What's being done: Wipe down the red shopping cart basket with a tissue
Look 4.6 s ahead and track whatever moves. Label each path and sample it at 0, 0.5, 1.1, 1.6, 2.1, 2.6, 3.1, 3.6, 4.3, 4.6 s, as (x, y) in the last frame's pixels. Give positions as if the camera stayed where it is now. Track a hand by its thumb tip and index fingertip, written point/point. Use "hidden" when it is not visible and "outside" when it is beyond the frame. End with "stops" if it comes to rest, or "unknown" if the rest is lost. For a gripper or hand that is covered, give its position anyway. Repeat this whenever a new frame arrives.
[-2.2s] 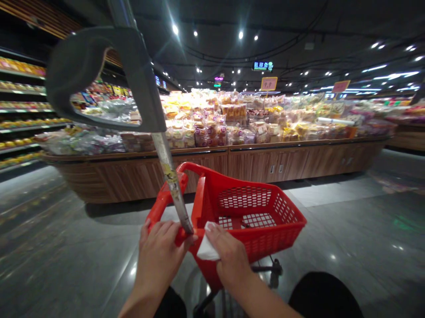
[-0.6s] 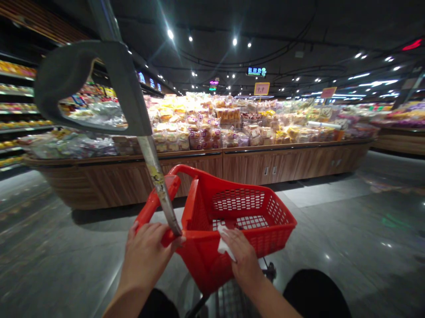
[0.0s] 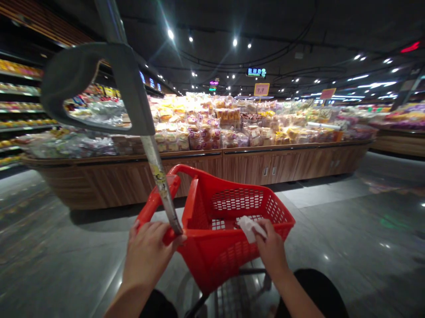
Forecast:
red shopping cart: (223, 226) (223, 226) (223, 225) (222, 223) (222, 222) (219, 223) (214, 222) (215, 220) (209, 217) (209, 216)
white tissue: (250, 228) (249, 228) (219, 231) (211, 228) (209, 228) (238, 226) (240, 227) (262, 226) (260, 228) (248, 229)
left hand: (179, 234)/(174, 234) (182, 232)/(176, 234) (177, 234)/(174, 234) (178, 230)/(174, 230) (177, 230)/(173, 228) (179, 229)/(171, 227) (170, 229)/(163, 223) (164, 230)/(154, 218) (214, 226)/(212, 225) (212, 224)/(208, 227)
right hand: (259, 230)/(255, 222) (254, 236)/(247, 228) (230, 240)/(217, 227) (220, 240)/(208, 225) (215, 240)/(204, 224) (244, 238)/(233, 223) (248, 238)/(237, 224) (267, 234)/(256, 223) (263, 237)/(252, 225) (259, 241)/(246, 227)

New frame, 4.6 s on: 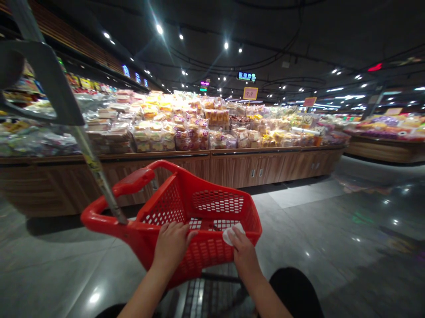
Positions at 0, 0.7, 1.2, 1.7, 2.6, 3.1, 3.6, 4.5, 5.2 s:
red shopping cart: (190, 222) (187, 221) (176, 223) (171, 223) (165, 227) (164, 228) (165, 230) (169, 231) (175, 228)
white tissue: (232, 233) (250, 233) (245, 231) (232, 244) (224, 253) (226, 244) (230, 239) (233, 239) (223, 262)
left hand: (193, 230)/(189, 233) (188, 230)/(183, 232) (171, 230)/(166, 230) (220, 238)/(220, 242) (202, 251)/(200, 263) (196, 256)/(194, 269) (195, 259)/(193, 273) (191, 269)/(187, 285) (183, 267)/(178, 281)
right hand: (242, 246)/(229, 231) (253, 242)/(242, 230) (251, 241)/(239, 229) (240, 256)/(229, 244) (231, 265)/(219, 254) (231, 262)/(220, 251) (235, 256)/(223, 246) (239, 254)/(226, 245) (232, 274)/(219, 263)

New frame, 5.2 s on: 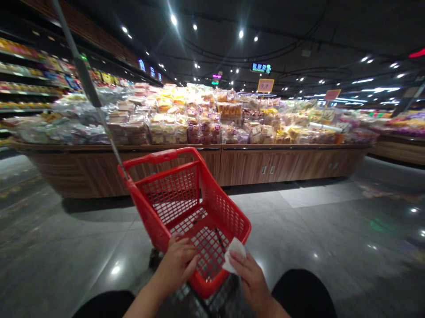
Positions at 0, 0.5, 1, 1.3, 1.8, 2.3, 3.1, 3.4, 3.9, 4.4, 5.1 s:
red shopping cart: (188, 217) (190, 211) (192, 210) (192, 209) (192, 210) (192, 213) (190, 212) (189, 211) (186, 214) (191, 213) (201, 212)
white tissue: (234, 254) (241, 236) (229, 249) (243, 232) (246, 232) (235, 243) (232, 228) (225, 232) (212, 246) (223, 216) (213, 240)
left hand: (196, 255)/(191, 268) (216, 257)/(213, 265) (216, 260)/(208, 270) (213, 261)/(205, 270) (206, 266)/(197, 274) (194, 268)/(187, 279) (219, 251)/(215, 251) (220, 251)/(217, 259) (206, 268)/(199, 272) (199, 272)/(187, 277) (198, 269)/(187, 271)
right hand: (242, 267)/(230, 255) (249, 255)/(237, 241) (239, 262)/(226, 249) (248, 251)/(236, 238) (254, 248)/(241, 236) (243, 253)/(230, 244) (242, 242)/(229, 232) (232, 246)/(220, 239) (216, 259)/(206, 251) (230, 228)/(218, 218) (218, 252)/(208, 242)

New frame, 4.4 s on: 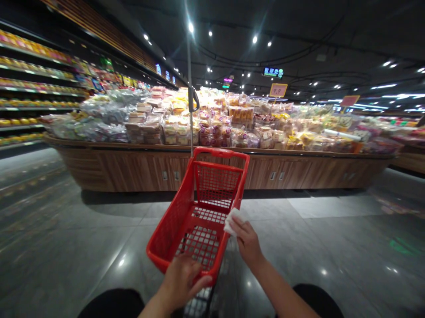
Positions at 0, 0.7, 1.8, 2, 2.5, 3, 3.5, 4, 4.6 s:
red shopping cart: (202, 215) (212, 215) (208, 214) (209, 215) (207, 216) (206, 223) (204, 227) stops
white tissue: (234, 221) (224, 245) (220, 239) (229, 228) (233, 220) (241, 218) (222, 231) (229, 225) (242, 214)
left hand: (209, 276)/(197, 280) (208, 273)/(197, 274) (215, 258)/(212, 257) (213, 254)/(210, 257) (204, 256)/(201, 264) (195, 266)/(192, 275) (207, 244)/(204, 247) (205, 245)/(201, 250) (202, 245)/(199, 248)
right hand: (240, 234)/(229, 222) (228, 258)/(218, 247) (221, 259)/(211, 247) (233, 239)/(222, 229) (235, 234)/(223, 223) (244, 231)/(232, 217) (228, 246)/(215, 232) (237, 237)/(224, 223) (249, 225)/(237, 213)

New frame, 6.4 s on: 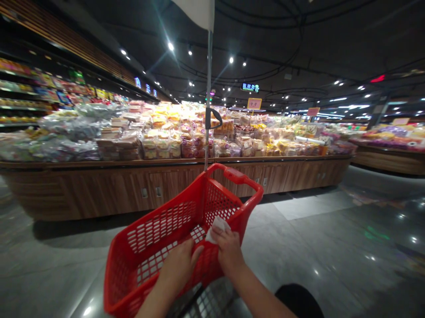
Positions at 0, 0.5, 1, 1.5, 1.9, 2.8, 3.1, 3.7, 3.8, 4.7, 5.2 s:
red shopping cart: (182, 242) (178, 240) (176, 243) (175, 246) (175, 245) (174, 243) (173, 244) (173, 246) (175, 246) (171, 248) (172, 248)
white tissue: (217, 229) (242, 212) (242, 217) (245, 218) (246, 220) (240, 223) (258, 218) (245, 234) (258, 225) (248, 222) (232, 227)
left hand: (197, 247)/(193, 252) (194, 247)/(191, 254) (185, 249)/(182, 257) (179, 251)/(178, 258) (175, 252)/(174, 260) (217, 235)/(209, 242) (217, 234)/(209, 243) (218, 234)/(209, 242) (218, 234)/(209, 243) (208, 241)/(199, 251) (209, 240)/(200, 250)
right hand: (222, 243)/(209, 232) (248, 222)/(236, 211) (254, 228)/(238, 215) (255, 231)/(240, 218) (257, 232)/(241, 220) (246, 239)/(233, 225) (258, 238)/(247, 222) (255, 246)/(241, 233) (261, 242)/(248, 229) (255, 215)/(248, 224) (250, 216)/(246, 224)

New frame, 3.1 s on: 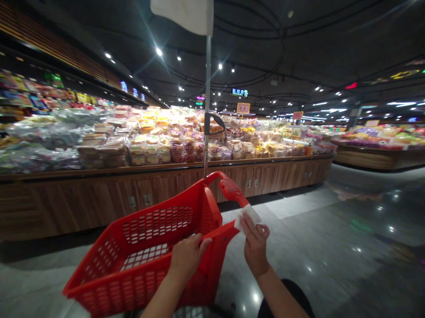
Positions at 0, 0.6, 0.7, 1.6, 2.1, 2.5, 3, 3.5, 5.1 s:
red shopping cart: (163, 251) (163, 254) (165, 253) (161, 256) (162, 256) (161, 254) (160, 248) (164, 245) (166, 243)
white tissue: (247, 218) (235, 234) (248, 224) (238, 222) (222, 229) (209, 234) (246, 229) (240, 231) (226, 215)
left hand: (208, 237)/(200, 247) (209, 237)/(201, 246) (209, 238)/(201, 247) (199, 245)/(191, 256) (200, 244)/(191, 255) (199, 244)/(192, 255) (196, 244)/(193, 240) (221, 233)/(222, 227) (208, 254)/(204, 244)
right hand: (248, 237)/(236, 222) (245, 245)/(232, 233) (250, 242)/(238, 229) (244, 215)/(237, 224) (239, 217)/(236, 225) (220, 232)/(217, 238) (251, 242)/(248, 221) (242, 248)/(237, 229) (235, 227)/(220, 217)

